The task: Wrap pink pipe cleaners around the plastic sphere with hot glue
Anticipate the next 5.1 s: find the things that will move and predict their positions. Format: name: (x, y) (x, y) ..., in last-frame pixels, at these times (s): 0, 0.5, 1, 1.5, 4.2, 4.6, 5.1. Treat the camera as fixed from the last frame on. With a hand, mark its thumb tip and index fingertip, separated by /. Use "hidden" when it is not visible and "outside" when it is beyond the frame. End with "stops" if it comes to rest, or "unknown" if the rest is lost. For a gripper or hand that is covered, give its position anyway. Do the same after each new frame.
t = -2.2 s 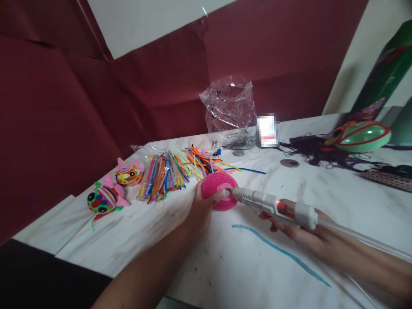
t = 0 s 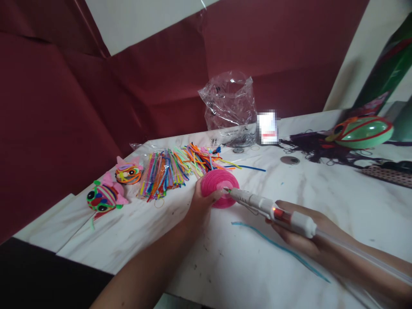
white hot glue gun: (274, 212) (275, 212) (275, 212) (275, 212) (277, 196) (296, 203) (296, 203)
right hand: (269, 219)/(280, 229) (270, 219)/(282, 230) (269, 218)/(283, 231) (270, 218)/(283, 231) (292, 196)/(287, 193) (238, 201)/(234, 177) (238, 203)/(236, 180)

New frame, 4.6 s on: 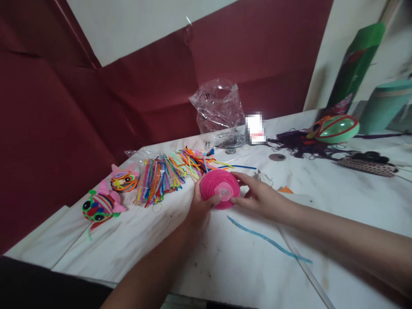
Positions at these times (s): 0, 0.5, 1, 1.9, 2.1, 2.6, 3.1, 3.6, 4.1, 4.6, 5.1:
left hand: (221, 194)/(208, 174) (222, 193)/(210, 176) (223, 194)/(212, 177) (227, 195)/(212, 176) (227, 195)/(212, 176) (222, 193)/(210, 176) (221, 193)/(210, 176) (222, 193)/(211, 176) (223, 195)/(211, 176) (226, 196)/(212, 176) (232, 200)/(214, 177)
right hand: (232, 198)/(227, 176) (232, 200)/(230, 179) (234, 199)/(231, 180) (235, 201)/(229, 182) (234, 200)/(228, 182) (234, 200)/(228, 181) (235, 196)/(228, 182) stops

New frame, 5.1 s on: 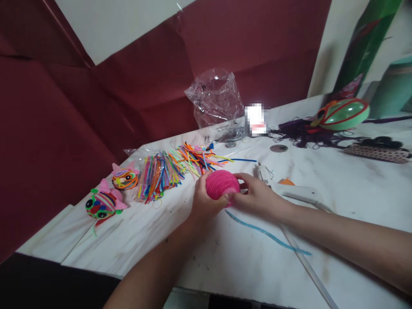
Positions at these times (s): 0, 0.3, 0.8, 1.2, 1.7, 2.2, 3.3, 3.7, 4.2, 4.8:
plastic sphere wrapped in pink pipe cleaners: (223, 187) (222, 187) (223, 188) (223, 188) (216, 186) (199, 177) (180, 171) (191, 175) (196, 176) (202, 180)
white hot glue gun: (281, 188) (281, 188) (281, 188) (281, 188) (281, 188) (281, 188) (281, 188) (270, 189) (267, 172) (248, 167)
light blue pipe cleaner: (270, 234) (270, 234) (270, 234) (270, 234) (270, 234) (270, 234) (270, 234) (270, 234) (270, 234) (253, 153)
left hand: (229, 195)/(210, 172) (227, 193)/(210, 172) (223, 190)/(211, 172) (228, 193)/(211, 172) (217, 187)/(206, 171) (196, 175)/(190, 167) (175, 168)/(171, 165) (186, 173)/(180, 165) (193, 175)/(185, 166) (199, 180)/(192, 170)
right hand: (229, 192)/(229, 178) (229, 192)/(228, 176) (230, 192)/(230, 177) (230, 190)/(229, 177) (239, 174)/(236, 176) (239, 190)/(248, 198) (249, 190)/(244, 191) (291, 194)/(287, 186) (282, 173)/(279, 173) (244, 151)/(253, 156)

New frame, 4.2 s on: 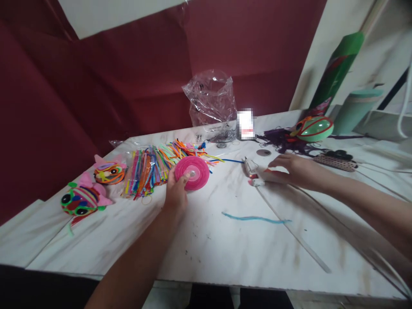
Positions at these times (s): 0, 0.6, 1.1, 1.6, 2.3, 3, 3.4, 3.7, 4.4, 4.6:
plastic sphere wrapped in pink pipe cleaners: (191, 173) (197, 177) (201, 181) (203, 181) (194, 176) (214, 185) (223, 196) (224, 197) (224, 197) (232, 206)
white hot glue gun: (259, 173) (250, 170) stops
light blue pipe cleaner: (256, 218) (252, 155) (244, 165) (218, 168) stops
left hand: (189, 173)/(181, 163) (195, 177)/(187, 167) (200, 179)/(191, 169) (203, 180)/(193, 169) (191, 174)/(184, 166) (215, 203)/(203, 172) (222, 215)/(217, 179) (223, 217)/(218, 180) (223, 219)/(218, 181) (229, 230)/(228, 188)
right hand: (268, 175)/(265, 174) (239, 152)/(247, 158) (233, 158)/(238, 161) (233, 171)/(233, 171) (238, 165)/(239, 167) (235, 194)/(215, 176) (235, 205)/(227, 198) (233, 206)/(228, 199) (237, 180)/(229, 174) (233, 167)/(230, 165)

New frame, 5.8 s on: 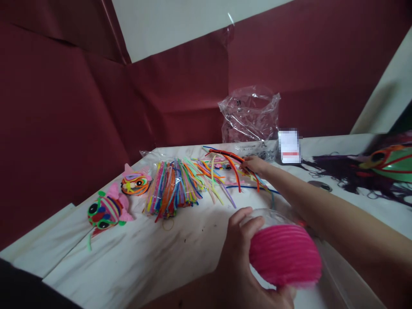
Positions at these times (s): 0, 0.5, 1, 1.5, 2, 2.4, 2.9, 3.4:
loose bunch of multicolored pipe cleaners: (235, 167) (215, 176) (233, 164) (236, 174) (229, 181) stops
left hand: (279, 285)/(261, 221) (277, 282)/(246, 217) (276, 284)/(250, 220) (277, 277)/(254, 218) (280, 279)/(257, 218) (281, 279)/(258, 220) (281, 281)/(259, 219) (276, 277)/(253, 212)
right hand: (235, 168)/(236, 167) (212, 176)/(215, 172) (227, 165)/(227, 164) (230, 167)/(231, 166) (224, 174)/(225, 172) stops

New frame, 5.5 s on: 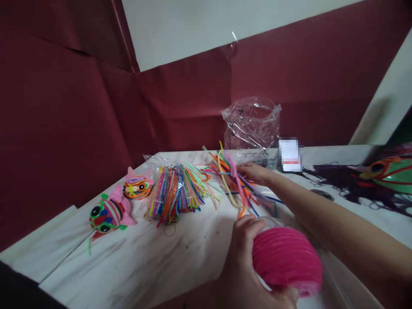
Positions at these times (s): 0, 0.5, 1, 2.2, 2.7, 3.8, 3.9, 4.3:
plastic sphere wrapped in pink pipe cleaners: (286, 257) (285, 255) (282, 252) (273, 246) (252, 225) (261, 228) (256, 227) (252, 224)
light pink pipe cleaner: hidden hidden hidden (254, 160) (282, 208) (295, 219) (305, 226) (325, 252)
left hand: (287, 295)/(263, 223) (285, 294)/(262, 222) (278, 287)/(258, 219) (274, 268)/(255, 214) (253, 227)/(237, 205) (264, 232)/(240, 205) (259, 227)/(239, 204) (254, 224)/(236, 203)
right hand: (236, 168)/(234, 172) (237, 176)/(238, 173) (232, 180)/(234, 175) (251, 151)/(247, 149) (275, 215)/(275, 212) (288, 219)/(279, 228) (291, 215)/(291, 228) (296, 216)/(299, 226)

